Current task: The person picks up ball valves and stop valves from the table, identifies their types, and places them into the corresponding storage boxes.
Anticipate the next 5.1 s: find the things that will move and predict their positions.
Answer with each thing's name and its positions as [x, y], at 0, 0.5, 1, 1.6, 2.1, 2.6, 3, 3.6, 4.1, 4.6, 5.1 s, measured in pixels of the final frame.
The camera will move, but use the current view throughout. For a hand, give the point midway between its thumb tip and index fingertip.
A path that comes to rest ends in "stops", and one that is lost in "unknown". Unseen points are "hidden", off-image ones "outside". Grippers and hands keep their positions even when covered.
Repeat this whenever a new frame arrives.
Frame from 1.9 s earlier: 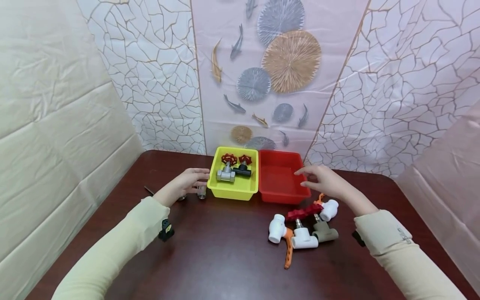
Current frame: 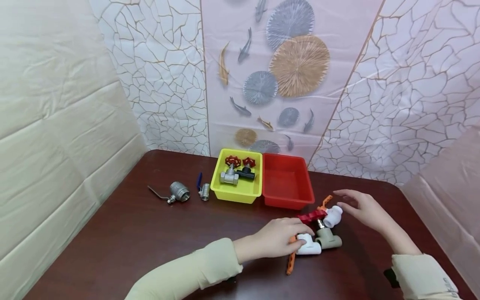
white stop valve with red handwheel: [307, 243] [307, 243] [307, 243] [305, 238] [303, 238] [306, 237] [307, 234] [296, 231] [290, 232] [277, 227] [257, 223]
left hand: [313, 237] [327, 243] [318, 249] [317, 248] [316, 248] [318, 246] [320, 242] [305, 241] [298, 241] [285, 237] [266, 231]
right hand: [338, 199] [341, 199] [342, 200] [337, 199] [332, 199] [331, 199] [332, 199] [327, 197] [319, 199] [297, 196] [281, 196]

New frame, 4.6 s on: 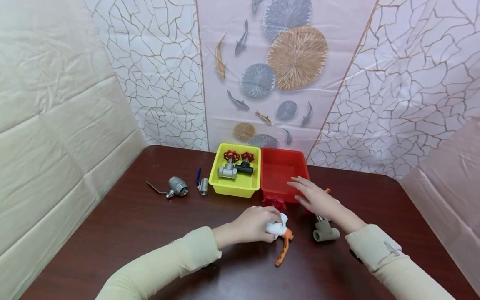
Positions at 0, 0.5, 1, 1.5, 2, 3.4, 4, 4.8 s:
white stop valve with red handwheel: [274, 220] [254, 216] [240, 208] [235, 194] [234, 177] [245, 167] stops
left hand: [283, 231] [264, 225] [252, 216] [246, 203] [245, 185] [255, 175] [257, 176] [256, 179]
right hand: [295, 190] [279, 190] [267, 190] stops

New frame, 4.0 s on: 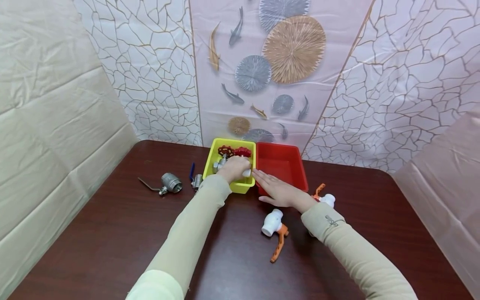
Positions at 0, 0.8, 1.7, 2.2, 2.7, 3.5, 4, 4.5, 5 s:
left hand: [253, 172] [251, 175] [248, 176] [249, 177] [249, 178] [249, 177] [248, 176] [248, 177] [243, 180]

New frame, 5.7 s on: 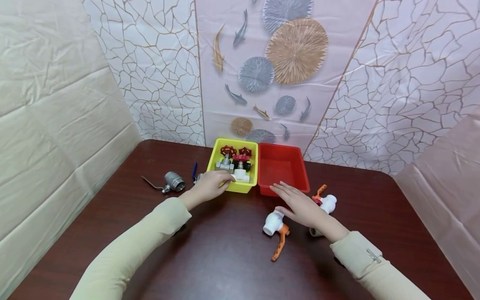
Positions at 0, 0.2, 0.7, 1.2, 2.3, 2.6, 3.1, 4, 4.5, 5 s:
gray stop valve with red handwheel: [317, 228] [317, 228] [317, 228] [317, 228] [317, 221] [317, 220] [315, 220] [313, 213] [305, 208] [289, 197]
left hand: [238, 182] [236, 180] [223, 173] [216, 167] stops
right hand: [277, 198] [282, 200] [297, 207] [311, 213] [313, 225] [311, 226] [311, 224] [307, 216] [299, 211] [285, 201]

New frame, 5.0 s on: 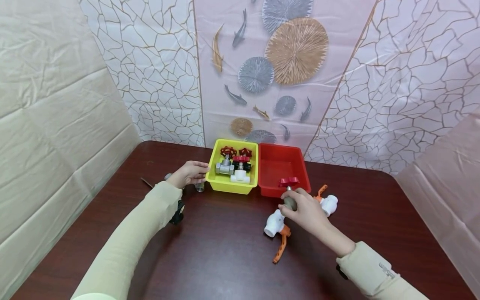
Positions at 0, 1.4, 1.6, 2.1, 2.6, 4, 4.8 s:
gray stop valve with red handwheel: [289, 198] [252, 168] [250, 167] [241, 162] [234, 160] [226, 164] [224, 169]
right hand: [285, 202] [249, 173] [247, 172] [238, 166] [231, 165] [221, 169] [221, 168]

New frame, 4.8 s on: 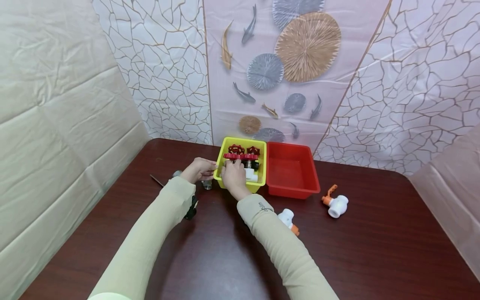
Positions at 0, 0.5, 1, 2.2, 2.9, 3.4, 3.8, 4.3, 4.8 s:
right hand: [229, 166] [230, 167] [229, 166] [229, 170] [233, 171] [234, 172] [244, 171] [261, 171] [283, 171]

